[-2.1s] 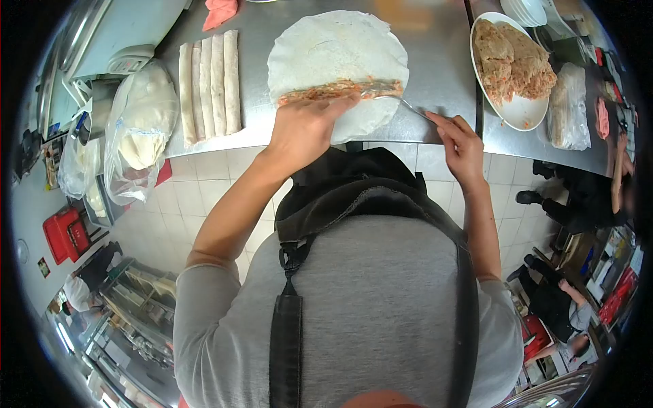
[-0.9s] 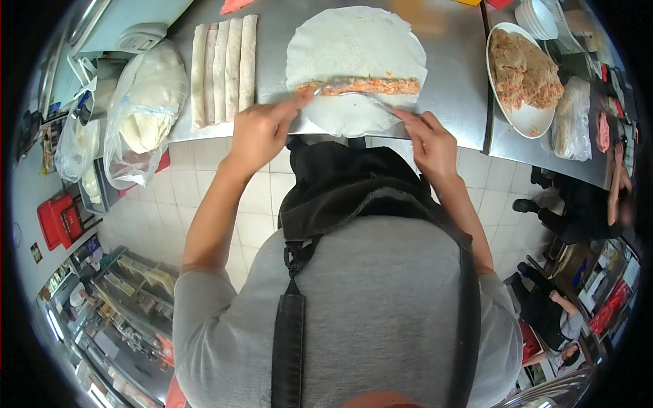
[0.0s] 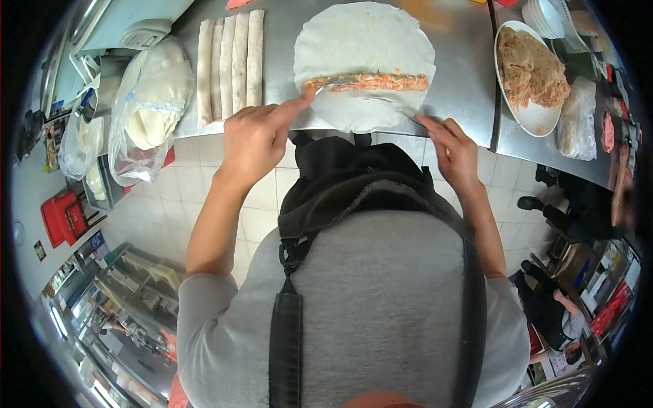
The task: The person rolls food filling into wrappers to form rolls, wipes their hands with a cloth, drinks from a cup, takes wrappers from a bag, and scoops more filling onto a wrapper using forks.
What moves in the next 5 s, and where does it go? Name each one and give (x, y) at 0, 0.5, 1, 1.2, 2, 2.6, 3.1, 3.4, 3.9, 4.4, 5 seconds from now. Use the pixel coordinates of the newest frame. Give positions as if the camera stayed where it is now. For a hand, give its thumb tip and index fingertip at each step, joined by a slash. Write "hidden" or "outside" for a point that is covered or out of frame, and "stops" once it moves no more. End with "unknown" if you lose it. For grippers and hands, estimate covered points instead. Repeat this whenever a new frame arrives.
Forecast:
metal fork: (321, 89) (300, 98) (312, 86) (300, 83) (316, 87) (442, 55) (527, 99) (500, 106) stops
metal fork: (404, 111) (375, 103) (360, 102) (367, 102) (379, 102) (481, 111) (532, 122) (533, 131) stops
left hand: (283, 114)/(310, 94) (270, 123)/(289, 104) (285, 109)/(302, 92) (279, 111)/(292, 94) (290, 109)/(307, 91) (404, 75)/(430, 59) (510, 120)/(505, 117) (467, 115)/(482, 110) (336, 123)/(340, 111) (314, 109)/(328, 101) (326, 83)/(331, 74)
right hand: (432, 132)/(420, 114) (407, 125)/(392, 106) (393, 122)/(376, 104) (401, 123)/(386, 104) (408, 125)/(396, 106) (494, 141)/(489, 121) (528, 147)/(532, 128) (523, 146)/(536, 128) (380, 120)/(378, 112) (404, 98)/(401, 89) (410, 82)/(409, 77)

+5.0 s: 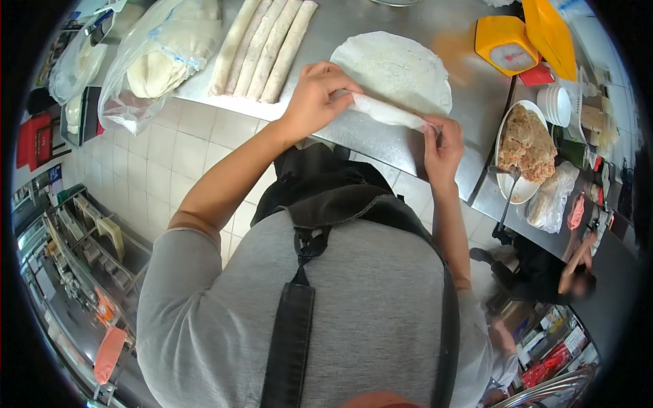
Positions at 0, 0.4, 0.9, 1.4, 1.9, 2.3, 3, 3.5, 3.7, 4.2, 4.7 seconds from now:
round white wrapper with filling: (392, 87) (395, 82) (394, 79) (390, 89) (392, 93) (396, 99) (386, 95) (388, 96) (390, 99) (390, 99) (386, 96)
left hand: (351, 99)/(359, 93) (361, 69)/(363, 55) (369, 104)/(391, 77) (356, 106)/(382, 79) (370, 109)/(400, 72) (383, 109)/(412, 73) (345, 111)/(377, 67) (361, 114)/(394, 67) (365, 113)/(401, 67) (352, 115)/(386, 66) (353, 109)/(363, 49)
right hand: (423, 126)/(425, 121) (425, 97)/(432, 98) (400, 122)/(408, 92) (414, 121)/(413, 100) (398, 119)/(399, 88) (394, 118)/(397, 86) (410, 125)/(409, 84) (401, 129)/(402, 82) (399, 128)/(398, 79) (409, 130)/(413, 85) (419, 126)/(421, 110)

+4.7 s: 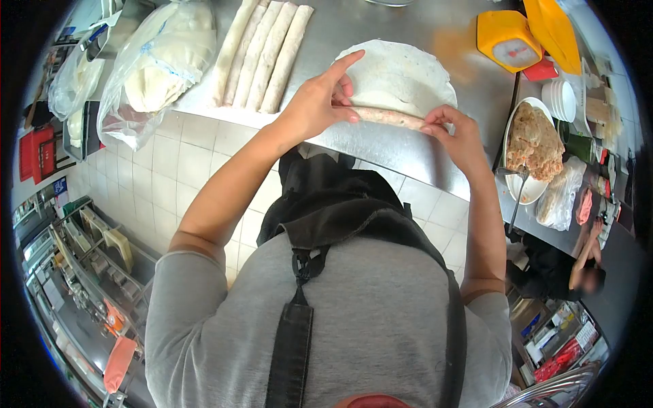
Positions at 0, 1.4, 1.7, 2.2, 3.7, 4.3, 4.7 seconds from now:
round white wrapper with filling: (390, 100) (395, 87) (398, 85) (401, 82) (409, 91) stops
left hand: (356, 116)/(363, 53) (382, 110)/(398, 59) (382, 102)/(407, 60) outside (374, 56)/(406, 72) (358, 61)/(391, 76) (350, 67)/(379, 73)
right hand: (424, 129)/(426, 113) (396, 118)/(395, 100) (397, 111)/(396, 94) (383, 127)/(391, 97) (392, 135)/(393, 104) stops

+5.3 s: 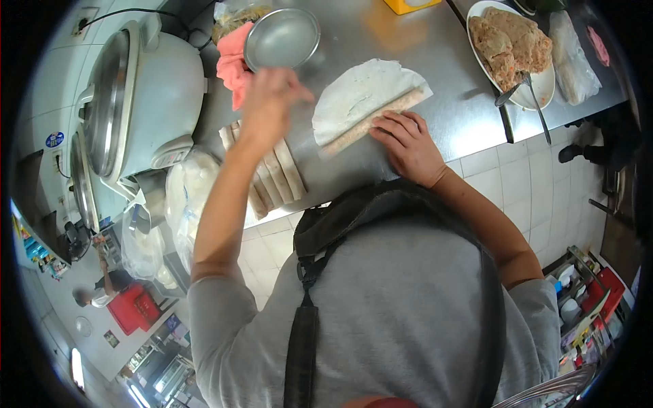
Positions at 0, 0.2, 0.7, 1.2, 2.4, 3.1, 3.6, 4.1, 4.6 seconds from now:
round white wrapper with filling: (371, 106) (370, 107) (370, 108) (371, 106) (372, 107) (371, 108) (371, 109) (374, 105) (371, 120)
left hand: (280, 103)/(312, 85) (258, 43)/(284, 23) (229, 35)/(263, 16) (303, 137)/(325, 117) (312, 96)/(347, 70) (259, 45)/(284, 28) (234, 15)/outside (348, 80)/(376, 64) (388, 86)/(425, 76)

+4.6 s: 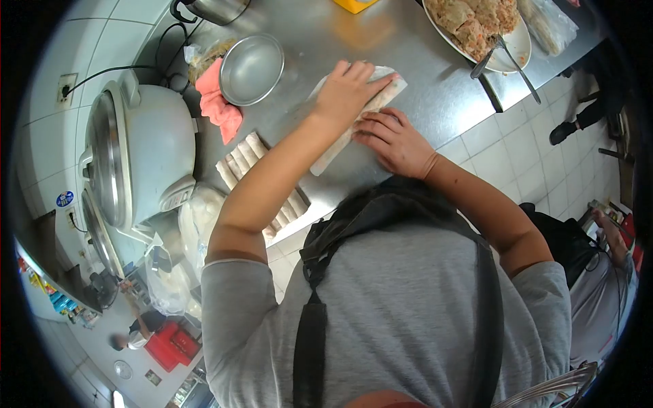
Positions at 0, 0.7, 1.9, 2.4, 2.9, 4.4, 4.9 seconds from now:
round white wrapper with filling: (352, 124) (353, 112) (347, 115) (340, 113) (333, 113) (323, 99) (318, 97)
left hand: (362, 87)/(395, 68) (321, 85)/(360, 69) (334, 159)/(331, 150) (333, 150)/(316, 136) (334, 133)/(308, 101) (317, 115)/(283, 84) (314, 111)/(286, 79)
right hand: (379, 150)/(356, 132) (380, 149)/(356, 132) (378, 143)/(353, 133) (356, 125)/(345, 119) (341, 105)/(334, 105) (338, 96)/(320, 92) (333, 93)/(318, 88)

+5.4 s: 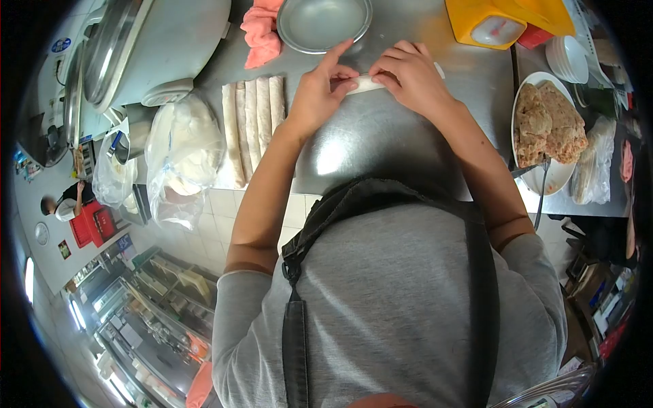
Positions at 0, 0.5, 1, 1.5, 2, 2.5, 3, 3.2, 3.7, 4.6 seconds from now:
round white wrapper with filling: (367, 83) (369, 77) (363, 71) (352, 90) (369, 102) (354, 105) (353, 106) (348, 121) (351, 123) (349, 150)
left hand: (355, 85)/(351, 40) (357, 82)/(354, 38) (336, 87)/(336, 42) (341, 99)/(320, 44) (328, 137)/(305, 67) (347, 132)/(354, 111) (337, 133)/(351, 113) (337, 124)/(332, 111) (335, 138)/(340, 129) (331, 147)/(343, 133)
right hand: (378, 77)/(378, 72) (379, 77)/(376, 67) (386, 69)/(371, 51) (358, 101)/(338, 77) (316, 135)/(337, 111) (309, 126)/(329, 109) (307, 124)/(318, 105) (301, 140)/(302, 111) (310, 128)/(327, 119) (311, 173)/(307, 149)

